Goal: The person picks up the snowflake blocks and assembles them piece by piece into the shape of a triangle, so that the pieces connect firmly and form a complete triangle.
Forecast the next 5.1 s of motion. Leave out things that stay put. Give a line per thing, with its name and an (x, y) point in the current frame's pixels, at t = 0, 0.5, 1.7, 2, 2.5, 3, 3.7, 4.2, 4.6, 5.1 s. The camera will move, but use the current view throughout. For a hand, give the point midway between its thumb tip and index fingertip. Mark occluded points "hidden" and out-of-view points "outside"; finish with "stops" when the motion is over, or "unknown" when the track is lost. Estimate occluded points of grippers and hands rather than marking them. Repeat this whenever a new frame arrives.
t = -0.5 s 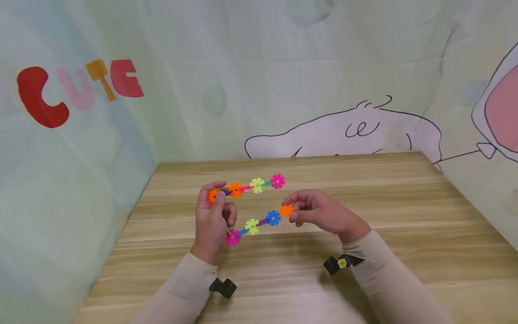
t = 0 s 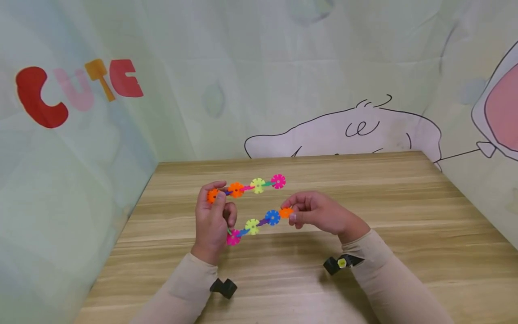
multicolored snowflake block assembly: (236, 190) (238, 191) (243, 196) (240, 193) (238, 191) (254, 196) (259, 200) (262, 202) (266, 208) (252, 195)
orange snowflake block: (286, 212) (286, 211) (285, 217) (283, 209) (283, 199) (293, 188) (294, 190) (296, 190) (297, 188) (273, 170)
left hand: (216, 187) (218, 187) (224, 192) (219, 190) (218, 189) (237, 195) (243, 200) (247, 204) (254, 207) (241, 195)
right hand: (275, 212) (276, 212) (274, 218) (270, 207) (265, 200) (280, 182) (282, 180) (284, 183) (285, 181) (275, 199)

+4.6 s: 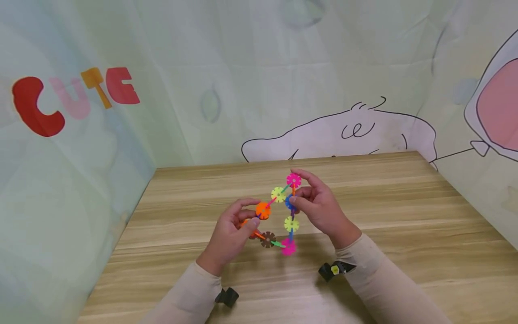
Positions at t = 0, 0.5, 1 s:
multicolored snowflake block assembly: (263, 211) (249, 199) (255, 200)
orange snowflake block: (293, 191) (269, 173) (272, 176)
left hand: (250, 210) (237, 198) (245, 205)
right hand: (281, 184) (272, 202) (273, 211)

